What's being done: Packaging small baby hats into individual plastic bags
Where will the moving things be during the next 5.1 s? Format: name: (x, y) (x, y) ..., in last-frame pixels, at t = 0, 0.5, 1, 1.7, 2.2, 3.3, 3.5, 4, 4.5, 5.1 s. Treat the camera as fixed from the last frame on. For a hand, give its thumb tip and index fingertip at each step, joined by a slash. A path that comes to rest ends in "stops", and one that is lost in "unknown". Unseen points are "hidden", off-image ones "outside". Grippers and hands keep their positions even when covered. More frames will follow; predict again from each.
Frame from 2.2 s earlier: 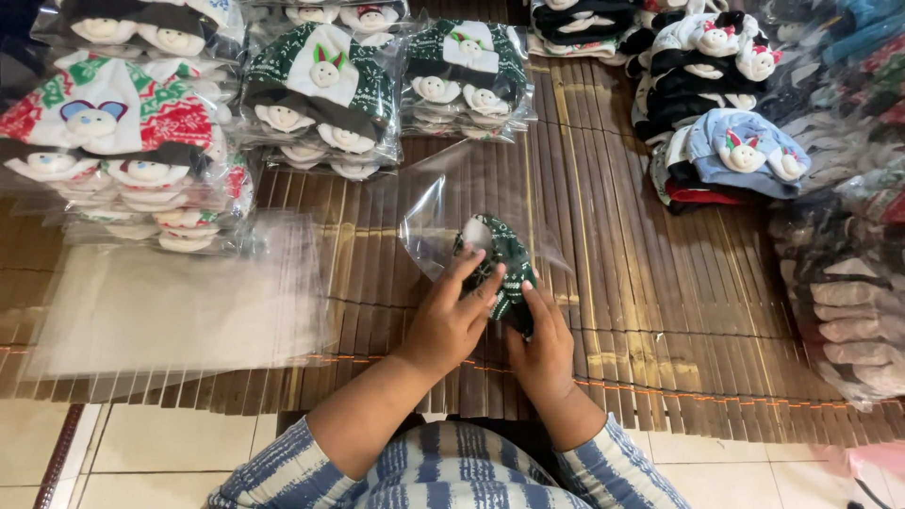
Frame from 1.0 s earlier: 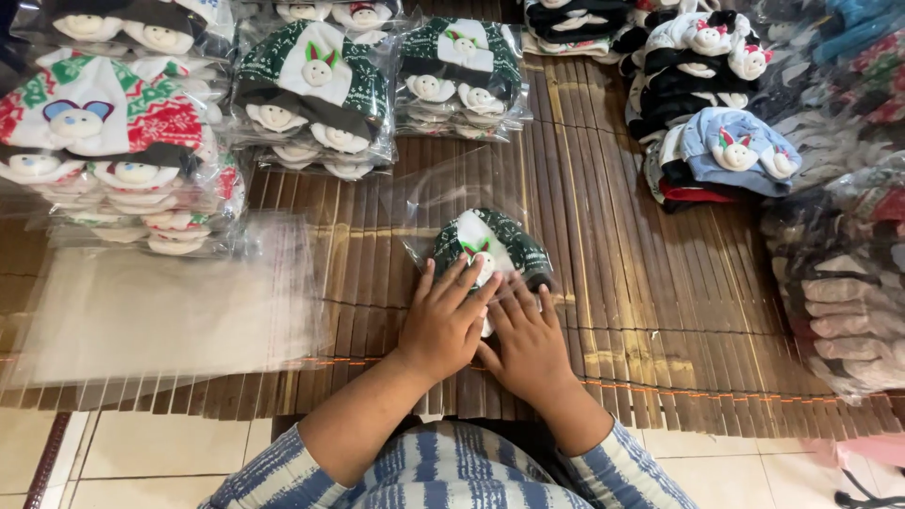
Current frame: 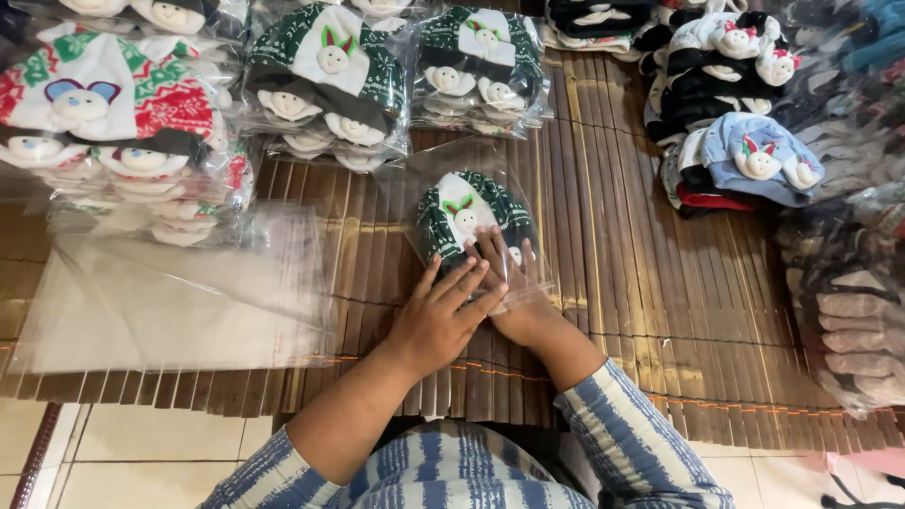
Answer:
green patterned baby hat and booties set: (472, 226) (460, 209) (456, 205) (454, 200) (464, 204) (479, 221) (478, 220) (479, 223) stops
clear plastic bag: (470, 226) (458, 218) (458, 222) (459, 224) (469, 224) (483, 250) (482, 250) (479, 253) stops
left hand: (483, 313)/(502, 292) (485, 315)/(506, 288) (484, 315)/(503, 290) (477, 318)/(502, 289) (424, 273)/(386, 235) (417, 277)/(412, 273) (415, 276)/(413, 273) (421, 272)/(408, 266) (415, 274)/(410, 263) (412, 279)/(397, 250)
right hand: (477, 296)/(469, 245) (448, 252)/(449, 214) (456, 266)/(456, 227) (515, 337)/(525, 334) (541, 244)/(547, 237) (543, 275)/(544, 274) (545, 268)/(544, 267) (544, 281)/(542, 276) stops

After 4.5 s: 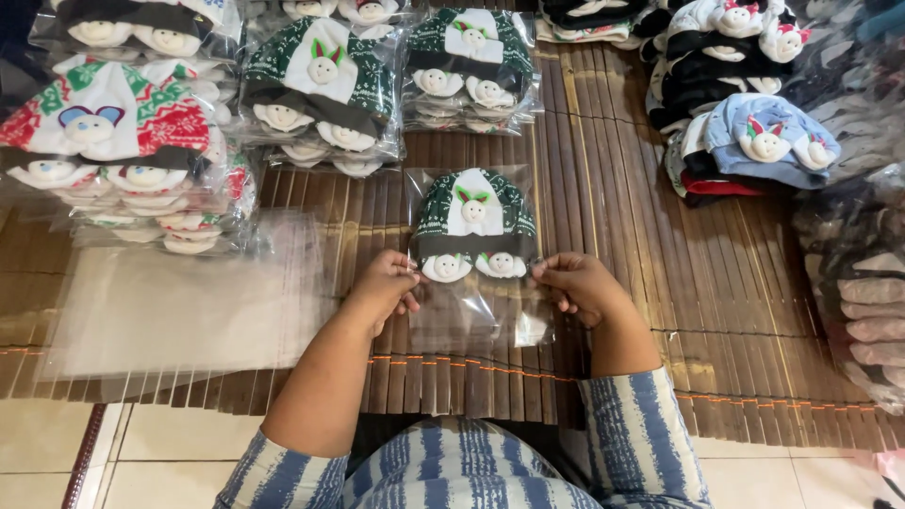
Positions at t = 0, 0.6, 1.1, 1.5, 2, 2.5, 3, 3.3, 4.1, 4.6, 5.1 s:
green patterned baby hat and booties set: (475, 225) (472, 227) (473, 226) (475, 225) (484, 222) (489, 220) (495, 222) (499, 227) stops
clear plastic bag: (475, 254) (475, 256) (476, 256) (476, 248) (485, 229) (489, 222) (495, 223) (499, 227) stops
left hand: (417, 277)/(412, 266) (413, 281)/(399, 254) (416, 288)/(397, 252) (415, 281)/(395, 236) (409, 260)/(409, 219) (416, 285)/(435, 247) (418, 290)/(426, 238) stops
right hand: (537, 275)/(538, 271) (540, 278)/(541, 273) (535, 283)/(535, 274) (548, 279)/(545, 268) (558, 259)/(561, 241) (557, 268)/(557, 255) (561, 275)/(566, 273) (555, 289)/(557, 285) (567, 287)/(562, 281) (561, 289)/(558, 285) (558, 299)/(556, 292)

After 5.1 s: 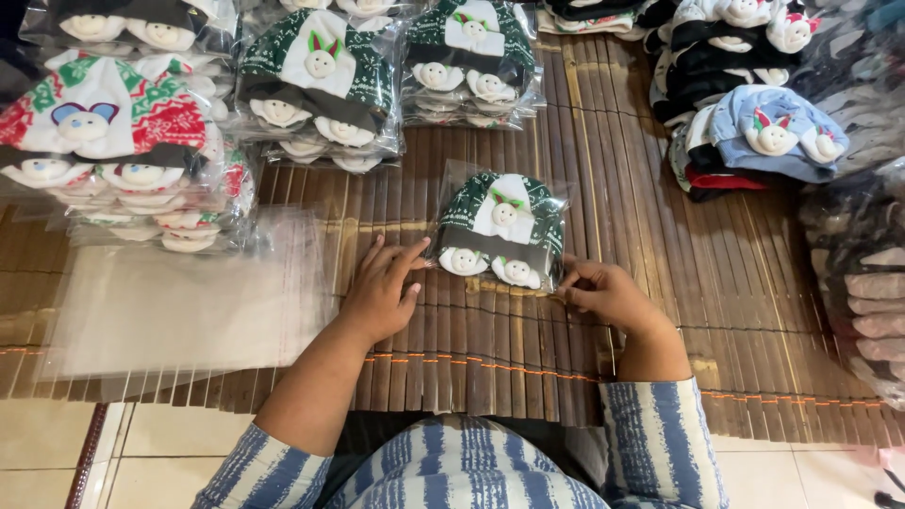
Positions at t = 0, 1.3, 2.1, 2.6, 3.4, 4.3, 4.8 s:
left hand: (415, 288)/(426, 241) (420, 280)/(424, 246) (509, 216)/(505, 173) (511, 214)/(502, 180) stops
right hand: (560, 298)/(558, 291) (572, 255)/(583, 253) (503, 229)/(515, 182) stops

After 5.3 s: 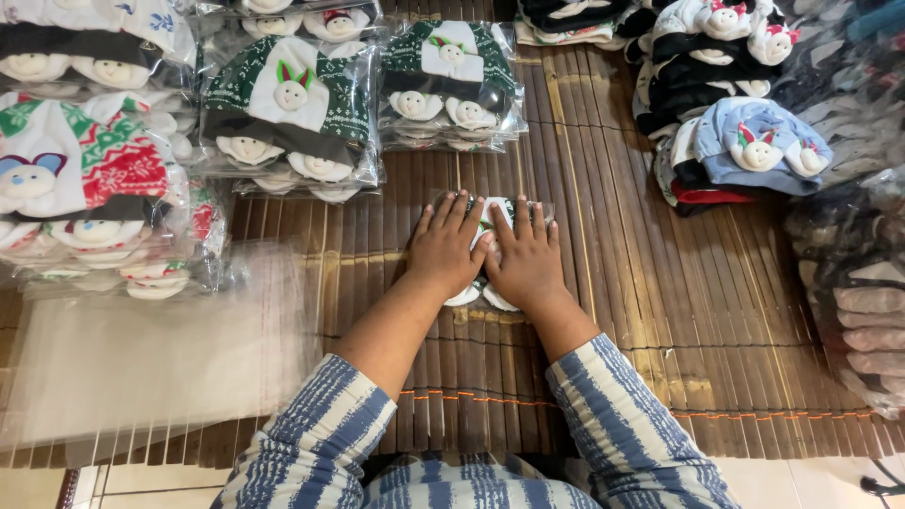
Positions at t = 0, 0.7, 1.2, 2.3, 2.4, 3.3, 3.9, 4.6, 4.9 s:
green patterned baby hat and booties set: (489, 252) (484, 250) (489, 254) (486, 262) (489, 265) (482, 301) (472, 283) (470, 284) (462, 211)
clear plastic bag: (489, 252) (484, 250) (489, 254) (486, 262) (489, 263) (484, 299) (472, 280) (469, 283) (461, 209)
left hand: (488, 237)/(480, 200) (488, 233)/(478, 200) (479, 255)/(465, 211) (422, 292)/(399, 280) (422, 283)/(414, 276) (440, 298)/(428, 279) (417, 300)/(409, 275) (413, 302)/(395, 272) (434, 275)/(417, 227)
right hand: (490, 247)/(496, 205) (483, 249)/(499, 204) (487, 268)/(499, 220) (465, 321)/(465, 263) (467, 322)/(467, 263) (476, 375)/(457, 331) (530, 300)/(527, 281) (521, 294)/(528, 281) (503, 213)/(516, 203)

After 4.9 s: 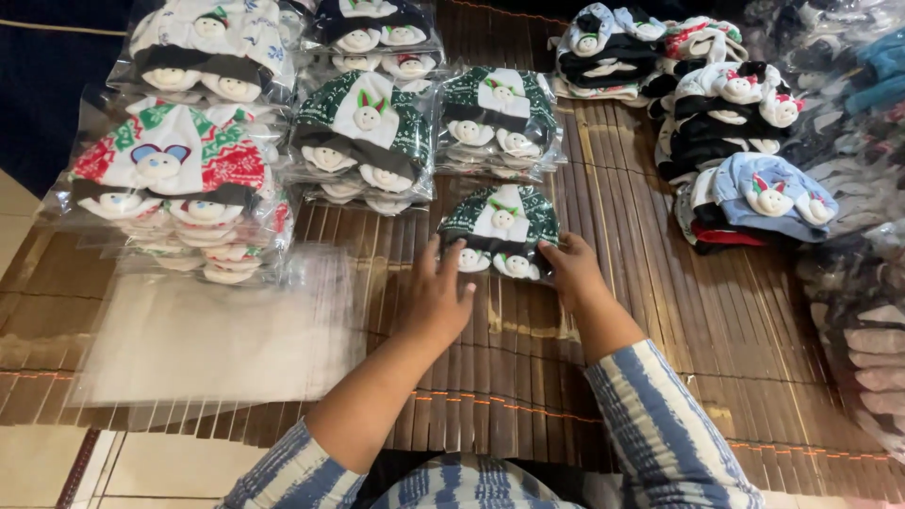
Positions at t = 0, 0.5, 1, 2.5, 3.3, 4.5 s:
green patterned baby hat and booties set: (499, 233) (494, 226) (486, 196) (484, 182) stops
clear plastic bag: (499, 232) (494, 225) (487, 195) (485, 181) stops
light blue baby hat with ears: (771, 195) (771, 195) (771, 195) (771, 195) (766, 187) (796, 173)
light blue baby bootie: (768, 195) (768, 195) (768, 195) (768, 195) (768, 195) (793, 157)
light blue baby bootie: (816, 205) (816, 205) (816, 205) (811, 203) (812, 195) (859, 169)
left hand: (471, 288)/(462, 241) (491, 279)/(495, 232) (492, 240)/(488, 198) (502, 239)/(497, 191) stops
right hand: (536, 239)/(547, 233) (494, 277)/(498, 236) (495, 236)/(494, 201) (821, 220)/(806, 229) (781, 195)/(817, 213) (825, 165)/(844, 163)

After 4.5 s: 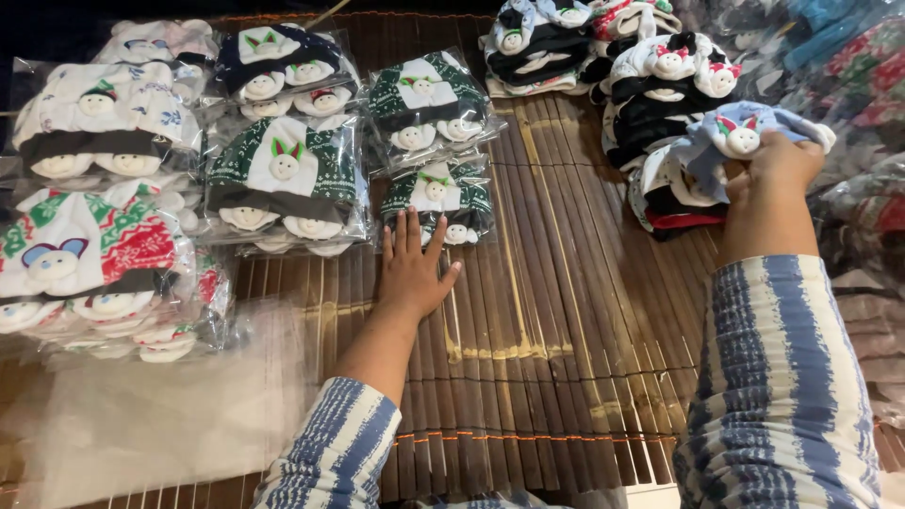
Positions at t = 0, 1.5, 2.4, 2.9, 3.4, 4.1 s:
light blue baby hat with ears: (742, 148) (471, 332) (464, 343) stops
light blue baby bootie: (737, 131) (443, 314) (445, 328) (382, 303) (389, 325) (374, 330)
light blue baby bootie: (806, 133) (579, 272) (538, 326) (541, 322) (539, 325) (548, 331)
left hand: (455, 264)/(441, 216) (478, 378)/(476, 325) (456, 388)/(469, 334) (385, 321)/(380, 286) (382, 364)/(377, 313) (409, 378)/(412, 339)
right hand: (771, 135)/(790, 129) (549, 304)/(550, 273) (548, 320)/(559, 289) (555, 323)/(564, 293) (550, 331)/(550, 293) (545, 362)/(547, 339)

